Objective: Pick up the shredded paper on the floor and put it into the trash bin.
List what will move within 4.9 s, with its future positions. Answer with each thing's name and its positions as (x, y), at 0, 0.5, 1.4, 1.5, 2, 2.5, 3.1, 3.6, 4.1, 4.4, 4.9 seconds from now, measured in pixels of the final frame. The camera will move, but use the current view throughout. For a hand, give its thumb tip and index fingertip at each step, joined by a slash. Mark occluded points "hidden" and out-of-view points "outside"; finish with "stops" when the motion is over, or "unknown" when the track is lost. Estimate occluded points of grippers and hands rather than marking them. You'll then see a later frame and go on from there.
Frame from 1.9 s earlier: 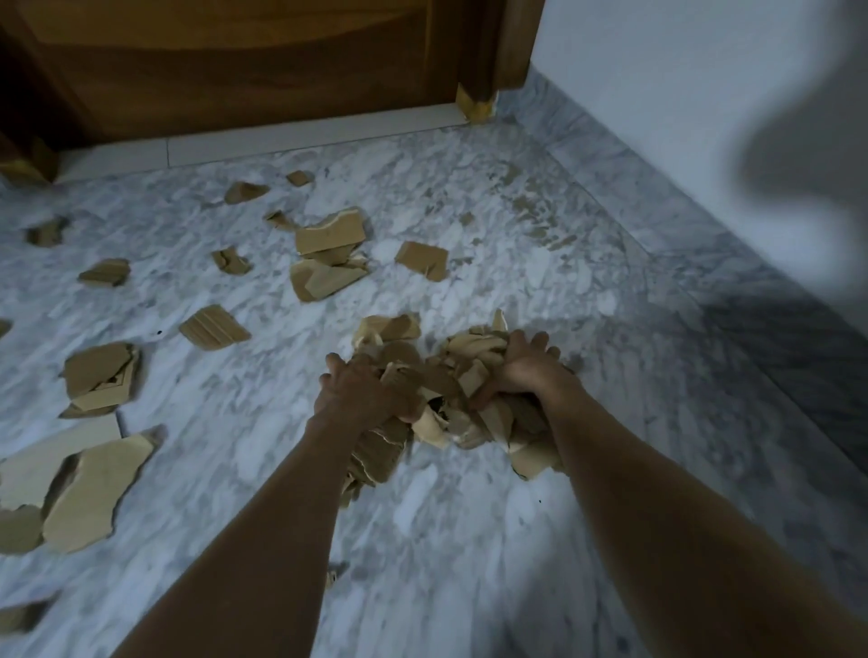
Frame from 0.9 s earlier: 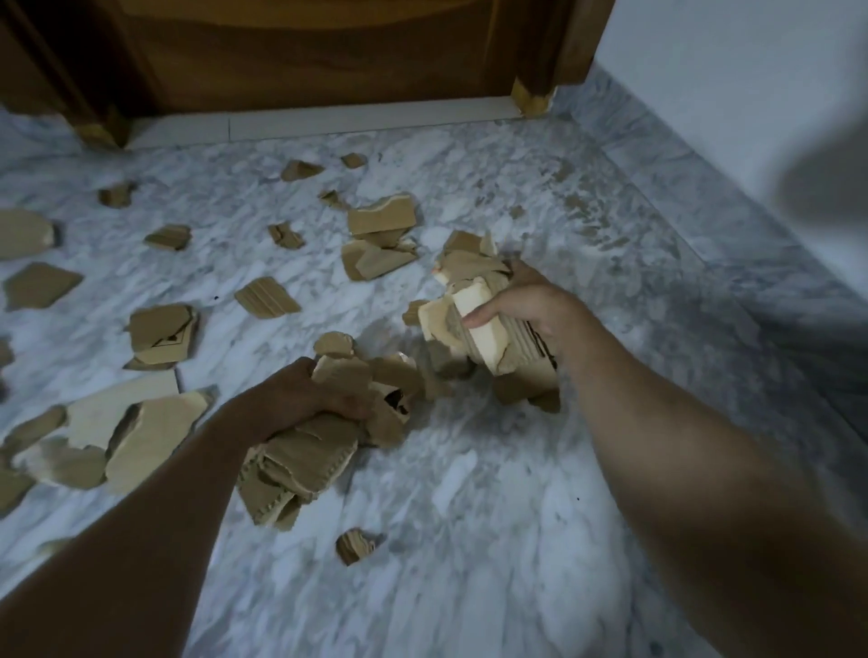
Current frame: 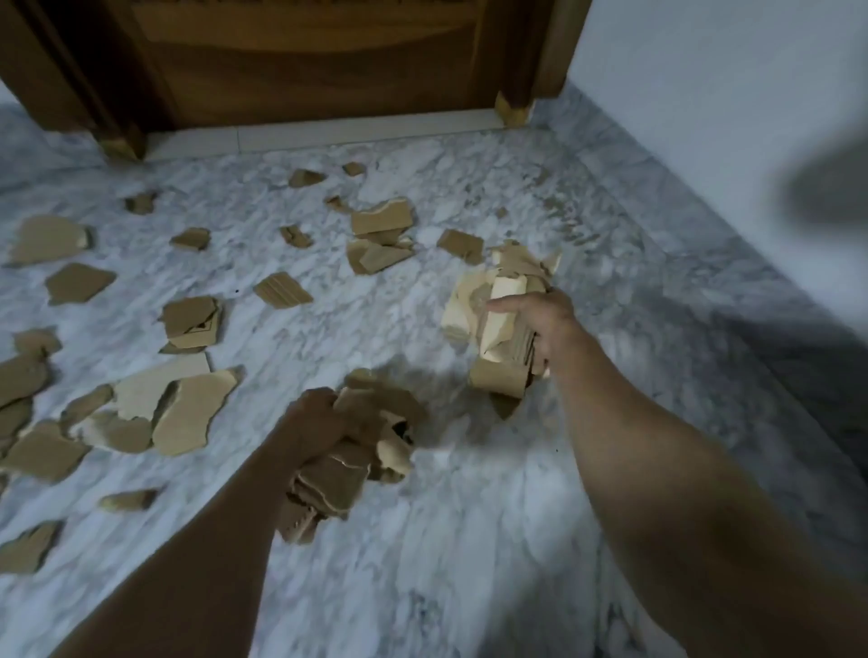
bunch of brown cardboard scraps: (350, 454) (388, 351) (382, 267) (385, 272) (394, 273) (386, 289) (374, 280) (404, 271) (372, 262) (321, 283) (325, 279)
bunch of brown and cream cardboard scraps: (502, 323) (537, 288) (463, 262) (462, 265) (476, 207) (380, 220) (473, 204) (428, 224) (421, 228) (417, 262) (409, 269)
left hand: (380, 427)/(356, 419) (409, 323)/(394, 323) (403, 251)/(373, 240) (403, 252)/(368, 244) (400, 258)/(362, 251) (395, 268)/(358, 266) (384, 247)/(375, 258) (416, 231)/(382, 262) (378, 246)/(375, 253) (337, 255)/(306, 279) (341, 257)/(303, 274)
right hand: (480, 309)/(509, 302) (525, 261)/(536, 269) (442, 257)/(478, 223) (445, 259)/(477, 222) (449, 199)/(469, 188) (379, 236)/(390, 190) (449, 184)/(462, 193) (423, 225)/(446, 208) (401, 213)/(413, 213) (393, 254)/(424, 219) (389, 267)/(426, 223)

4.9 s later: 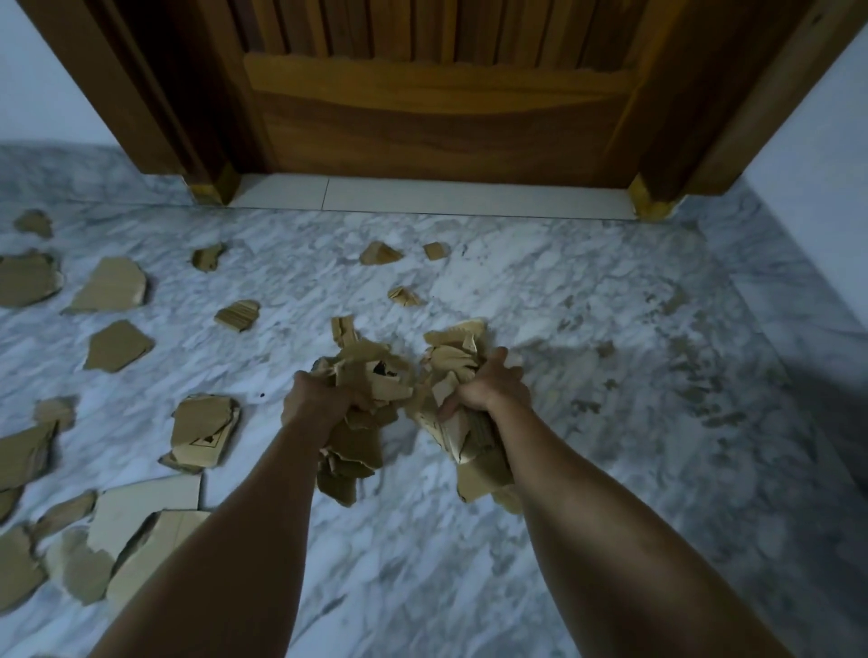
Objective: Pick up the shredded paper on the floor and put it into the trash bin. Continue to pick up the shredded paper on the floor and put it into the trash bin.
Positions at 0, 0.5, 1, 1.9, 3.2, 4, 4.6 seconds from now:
bunch of brown cardboard scraps: (355, 414) (431, 405) hidden hidden hidden hidden hidden
bunch of brown and cream cardboard scraps: (464, 414) (539, 412) hidden hidden hidden hidden hidden
left hand: (377, 400)/(338, 390) (445, 386)/(436, 374) unknown
right hand: (437, 414)/(501, 351) (523, 379)/(538, 364) unknown

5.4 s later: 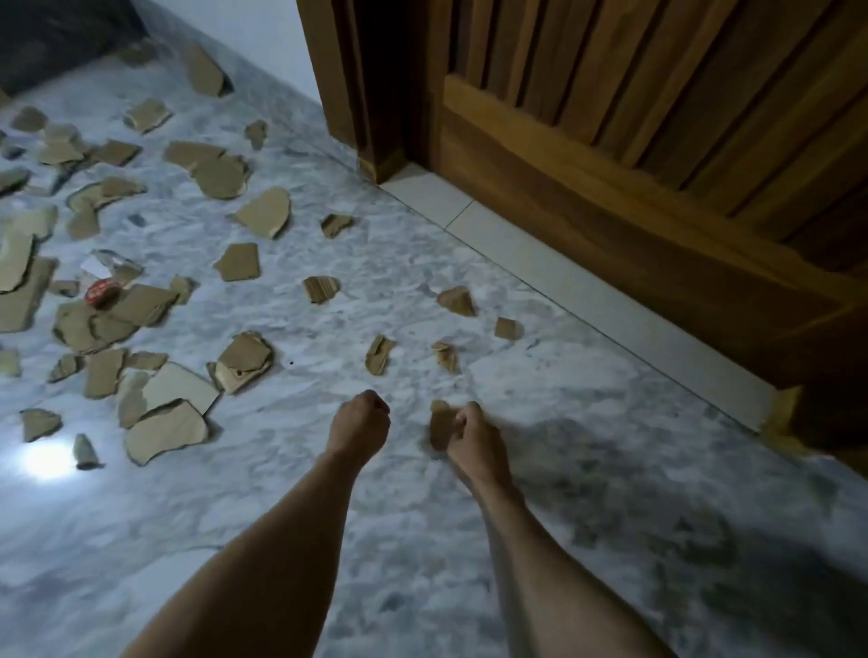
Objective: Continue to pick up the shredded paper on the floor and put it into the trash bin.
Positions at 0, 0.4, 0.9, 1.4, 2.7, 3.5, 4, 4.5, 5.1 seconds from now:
handful of torn brown cardboard pieces: (380, 355) (378, 335) hidden hidden (353, 297) (228, 347) (184, 405) (160, 398) (130, 410)
handful of cardboard pieces with a pale piece: (445, 426) (450, 415) (441, 361) (459, 345) (403, 267) (318, 298) (238, 362) (250, 364) (216, 379)
left hand: (372, 411)/(382, 409) (390, 344)/(368, 339) (373, 343)/(370, 336) (390, 334)/(390, 332) (359, 302)/(354, 316) (254, 351)/(218, 356) (213, 403)/(156, 396) (180, 376)/(142, 396) (155, 405)/(127, 393)
right hand: (458, 429)/(455, 422) (441, 417)/(454, 393) (437, 366)/(436, 335) (445, 346)/(458, 339) (380, 275)/(397, 257) (290, 312)/(310, 286) (227, 384)/(231, 334) (229, 382)/(237, 349) (182, 412)/(198, 372)

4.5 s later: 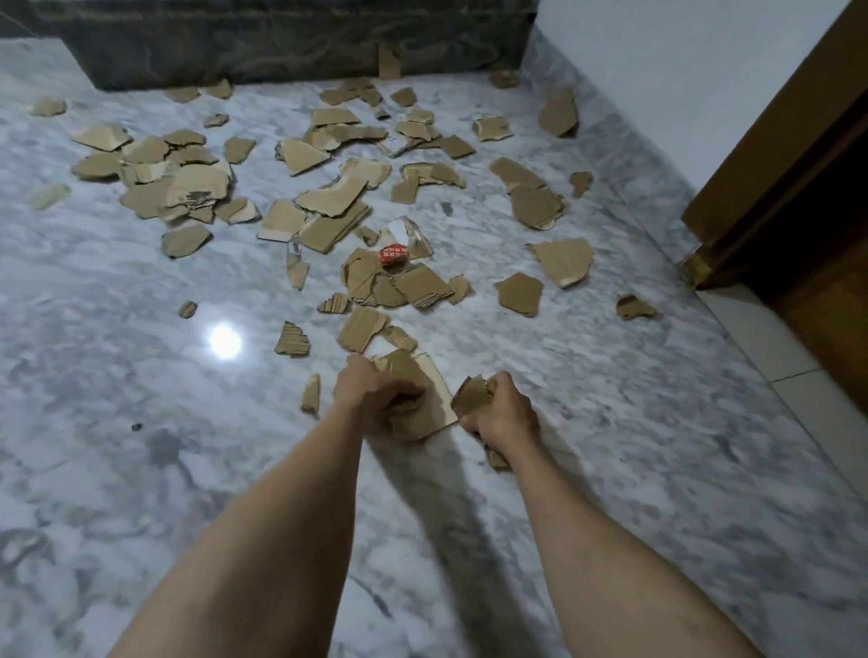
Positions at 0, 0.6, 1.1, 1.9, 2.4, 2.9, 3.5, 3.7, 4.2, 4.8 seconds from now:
handful of torn brown cardboard pieces: (404, 397) (378, 391) (338, 353) (382, 337) (444, 310) (460, 317) (465, 319) (476, 319) (473, 387) (476, 379)
handful of cardboard pieces with a pale piece: (476, 404) (431, 397) (455, 320) (414, 290) (511, 290) (534, 266) (559, 269) (563, 263) (626, 307) (620, 314)
left hand: (435, 388)/(378, 376) (393, 399)/(370, 367) (349, 350)/(335, 339) (390, 322)/(357, 314) (462, 298)/(426, 289) (468, 308)/(441, 295) (485, 314)/(454, 308) (492, 312)/(474, 314) (482, 368)/(438, 366) (483, 372)/(470, 370)
right hand: (462, 418)/(486, 387) (408, 420)/(435, 385) (432, 336)/(444, 325) (413, 308)/(434, 264) (508, 309)/(524, 268) (521, 284)/(538, 265) (561, 289)/(575, 242) (566, 283)/(576, 251) (611, 314)/(645, 293) (594, 325)/(620, 311)

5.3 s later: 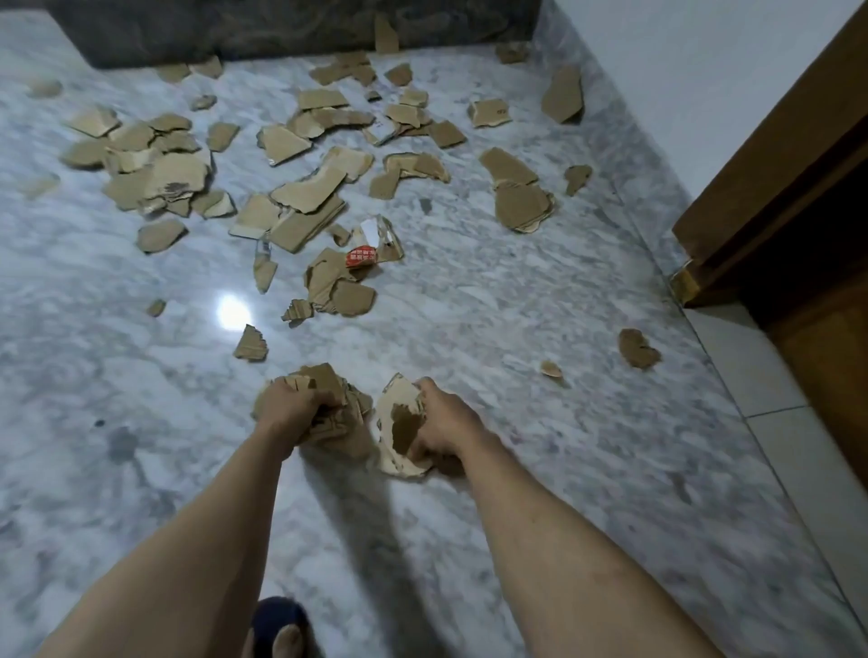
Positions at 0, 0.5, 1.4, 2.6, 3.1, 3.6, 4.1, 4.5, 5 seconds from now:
handful of torn brown cardboard pieces: (330, 410) (302, 417) (374, 392) (279, 350) (276, 347) (284, 267) (315, 251) (322, 249) (273, 256)
handful of cardboard pieces with a pale piece: (407, 429) (412, 416) (596, 349) (323, 303) (306, 308) (372, 231) (361, 233) (370, 238) (360, 215)
left hand: (343, 397)/(323, 396) (313, 404)/(283, 409) (383, 384)/(364, 388) (275, 339)/(252, 343) (276, 335)/(270, 338) (287, 249)/(264, 264) (329, 229)/(303, 222) (330, 234)/(306, 227) (297, 239)/(285, 241)
right hand: (410, 461)/(417, 393) (411, 444)/(426, 401) (570, 356)/(607, 348) (330, 292)/(332, 245) (319, 304)/(315, 270) (348, 235)/(390, 225) (359, 231)/(382, 216) (355, 251)/(382, 225) (338, 219)/(363, 212)

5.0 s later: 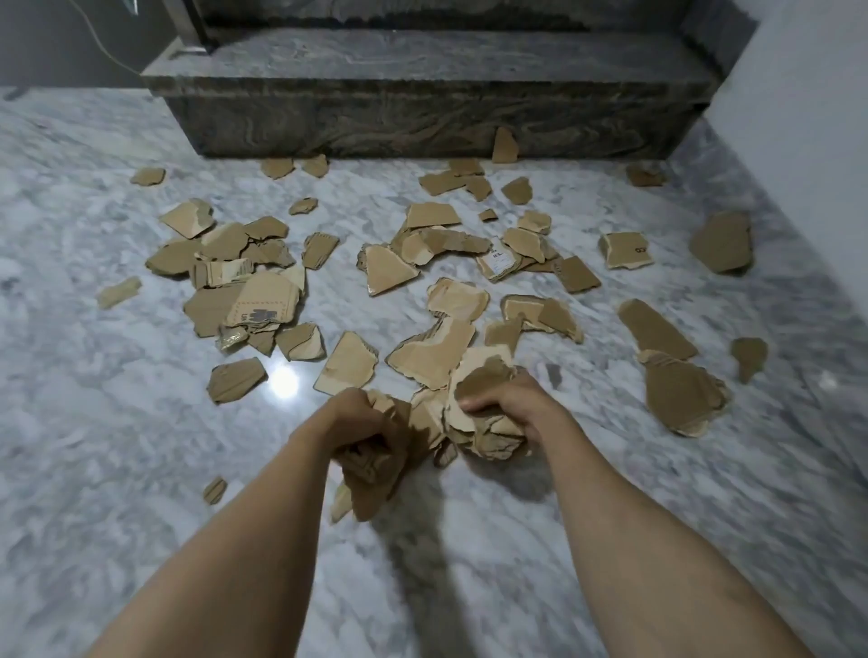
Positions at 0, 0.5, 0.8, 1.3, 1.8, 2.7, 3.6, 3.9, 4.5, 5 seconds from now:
handful of torn brown cardboard pieces: (372, 454) (369, 510) (358, 428) (383, 418) (378, 408) (255, 400) (298, 397) (313, 392) (315, 409) (316, 413)
handful of cardboard pieces with a pale piece: (486, 404) (450, 426) (502, 393) (477, 442) (467, 410) (331, 381) (375, 513) (356, 508) (439, 495) (421, 473)
left hand: (406, 439)/(386, 427) (385, 469)/(362, 463) (382, 421)/(371, 407) (399, 394)/(398, 405) (380, 385)/(384, 389) (264, 384)/(226, 377) (319, 393)/(296, 362) (341, 379)/(318, 353) (337, 393)/(300, 350) (339, 399)/(309, 357)
right hand: (462, 418)/(483, 390) (438, 440)/(470, 396) (485, 409)/(489, 399) (475, 464)/(468, 442) (466, 429)/(457, 411) (314, 393)/(364, 337) (349, 533)/(399, 455) (345, 524)/(380, 462) (420, 495)/(477, 465) (397, 477)/(434, 450)

